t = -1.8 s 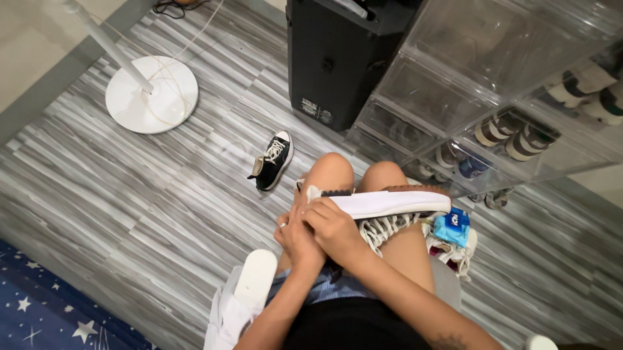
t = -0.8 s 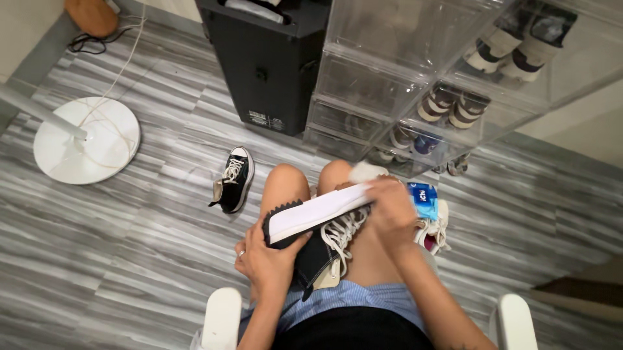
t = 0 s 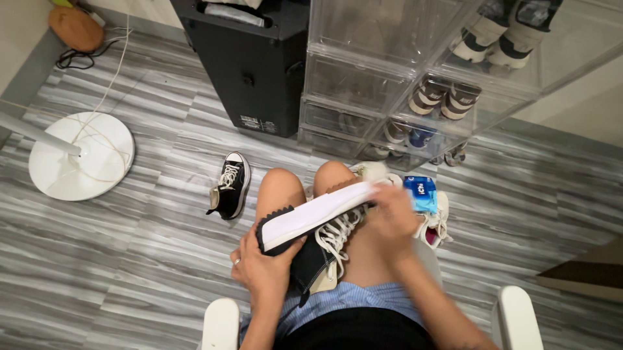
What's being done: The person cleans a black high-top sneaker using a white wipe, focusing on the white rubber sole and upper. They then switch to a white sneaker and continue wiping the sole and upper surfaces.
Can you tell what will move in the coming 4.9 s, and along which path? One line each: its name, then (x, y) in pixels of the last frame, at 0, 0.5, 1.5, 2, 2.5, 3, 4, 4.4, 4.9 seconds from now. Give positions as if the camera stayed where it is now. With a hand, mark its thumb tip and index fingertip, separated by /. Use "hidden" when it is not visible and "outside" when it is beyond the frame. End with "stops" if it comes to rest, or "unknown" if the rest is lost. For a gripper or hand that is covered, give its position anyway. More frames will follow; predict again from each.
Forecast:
black high-top platform sneaker: (316, 231) (317, 230) (313, 222) (318, 229) (312, 227) (322, 198) (333, 198) (329, 210) (328, 216)
white wipe: (375, 173) (382, 169) (304, 201) (390, 173) (388, 180) (418, 176) (341, 226) (322, 172) (321, 178)
left hand: (303, 241)/(262, 222) (303, 240)/(262, 221) (302, 242)/(262, 221) (304, 241)/(262, 222) (299, 237)/(268, 221) (316, 209)/(309, 162) (335, 219)/(331, 172) (346, 235)/(318, 180) (347, 241)/(318, 187)
right hand: (374, 208)/(372, 196) (395, 187)/(392, 183) (319, 226)/(312, 220) (397, 186)/(397, 184) (396, 184)/(399, 180) (422, 190)/(429, 178) (359, 234)/(346, 235) (349, 185)/(338, 176) (342, 189)/(334, 182)

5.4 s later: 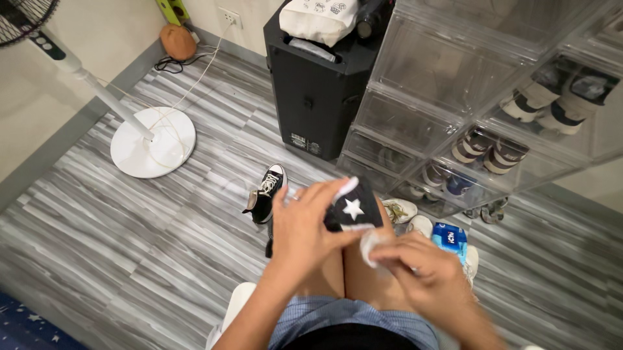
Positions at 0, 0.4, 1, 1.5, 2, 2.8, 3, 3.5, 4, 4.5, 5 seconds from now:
black high-top platform sneaker: (349, 210) (344, 211) (339, 219) (320, 212) (310, 218) (333, 200) (330, 204) (325, 197) (322, 194) stops
white wipe: (373, 247) (364, 177) (349, 186) (365, 178) (331, 244) (383, 225) (362, 215) (315, 243) (313, 240) (312, 228) (328, 199)
left hand: (362, 236)/(349, 181) (358, 232)/(341, 181) (356, 234)/(351, 180) (326, 240)/(315, 187) (321, 251)/(311, 193) (317, 242)/(347, 237) (309, 260)/(331, 244) (294, 214)/(296, 212) (293, 211)/(290, 212) (291, 213)/(289, 215) (295, 217)/(289, 218)
right hand: (388, 259)/(378, 247) (371, 203)/(362, 197) (360, 225)/(348, 209) (364, 199)/(360, 186) (351, 252)/(336, 237) (393, 224)/(394, 214) (368, 219)/(370, 210) (330, 251)/(319, 244) (331, 248)/(319, 241) (336, 233)/(324, 227) (344, 208)/(336, 201)

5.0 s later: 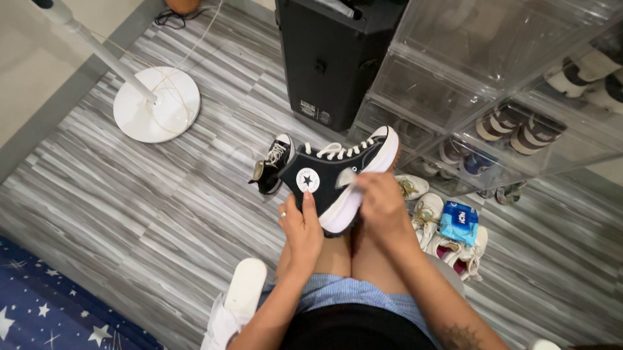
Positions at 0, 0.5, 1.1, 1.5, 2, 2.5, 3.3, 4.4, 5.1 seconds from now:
black high-top platform sneaker: (337, 173) (345, 180) (343, 181) (343, 174) (345, 180) (346, 177) (347, 177) (346, 186) (349, 190)
white wipe: (346, 179) (393, 168) (371, 187) (328, 191) (311, 218) (323, 235) (345, 187) (392, 138) (397, 136)
left hand: (309, 196)/(303, 196) (320, 199)/(312, 190) (310, 189)/(309, 177) (298, 185)/(321, 189) (295, 186)/(325, 182) (293, 191)/(311, 182) (291, 185)/(312, 173) (329, 191)/(312, 175) (329, 198)/(329, 197)
right hand: (363, 188)/(355, 181) (399, 172)/(400, 164) (368, 204)/(372, 191) (348, 204)/(337, 191) (332, 229)/(322, 215) (340, 233)/(318, 224) (356, 210)/(345, 194) (394, 148)/(387, 139) (401, 152)/(393, 140)

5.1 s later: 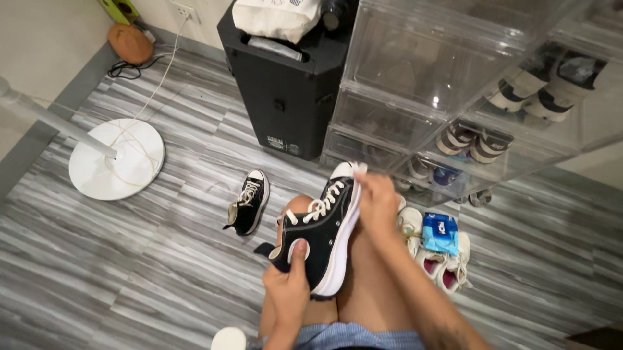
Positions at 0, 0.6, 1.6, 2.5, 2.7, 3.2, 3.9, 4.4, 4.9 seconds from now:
black high-top platform sneaker: (319, 231) (333, 231) (333, 223) (332, 247) (340, 237) (326, 245) (330, 247) (332, 245) (331, 239)
white wipe: (359, 170) (395, 175) (403, 200) (373, 188) (302, 243) (335, 216) (330, 302) (280, 283) (288, 274)
left hand: (299, 244)/(300, 241) (325, 281)/(342, 266) (322, 267)/(328, 256) (336, 299)/(345, 288) (337, 298)/(343, 288) (329, 304)/(340, 296) (325, 314)/(331, 307) (326, 317)/(331, 309) (327, 310)/(328, 309)
right hand: (365, 184)/(356, 174) (400, 176)/(401, 168) (405, 213)/(404, 206) (381, 202)/(368, 191) (334, 253)/(310, 249) (347, 229)/(330, 226) (340, 305)/(331, 306) (304, 290)/(281, 288) (308, 274)/(291, 267)

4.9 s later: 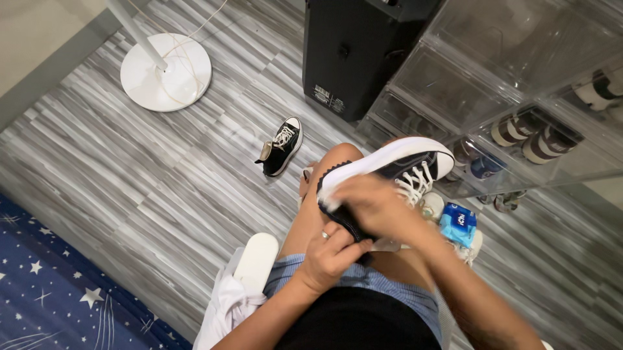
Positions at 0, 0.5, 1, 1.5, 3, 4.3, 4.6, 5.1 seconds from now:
black high-top platform sneaker: (384, 179) (370, 192) (374, 188) (378, 190) (386, 183) (370, 193) (378, 187) (379, 181)
white wipe: (331, 203) (386, 165) (402, 234) (420, 284) (343, 199) (390, 197) (356, 222) (358, 214)
left hand: (363, 245)/(366, 242) (366, 242)/(364, 242) (361, 240)/(358, 240) (367, 244)/(361, 248) (363, 251)/(370, 242) (361, 246)/(349, 219) (363, 246)/(357, 213) (339, 226)/(341, 195)
right hand: (350, 209)/(336, 197) (394, 167)/(388, 157) (423, 227)/(410, 225) (423, 270)/(416, 274) (348, 206)/(344, 200) (407, 198)/(392, 193) (369, 232)/(359, 226) (368, 213)/(355, 215)

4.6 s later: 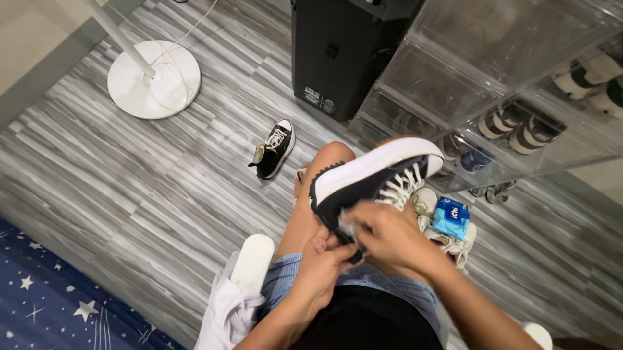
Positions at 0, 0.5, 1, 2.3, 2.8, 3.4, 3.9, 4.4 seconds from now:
white wipe: (348, 224) (350, 216) (334, 218) (351, 214) (348, 203) (318, 193) (479, 170) (339, 297)
left hand: (356, 247)/(349, 215) (332, 229)/(333, 198) (326, 237)/(323, 192) (327, 235)/(319, 191) (326, 234)/(318, 187) (330, 218)/(317, 190) (331, 214)/(325, 188) (318, 202)/(315, 184)
right hand: (361, 234)/(351, 228) (360, 214)/(347, 217) (343, 220)/(332, 217) (365, 216)/(353, 210) (360, 213)/(347, 209) (328, 204)/(321, 192) (487, 175)/(484, 165) (350, 288)/(337, 288)

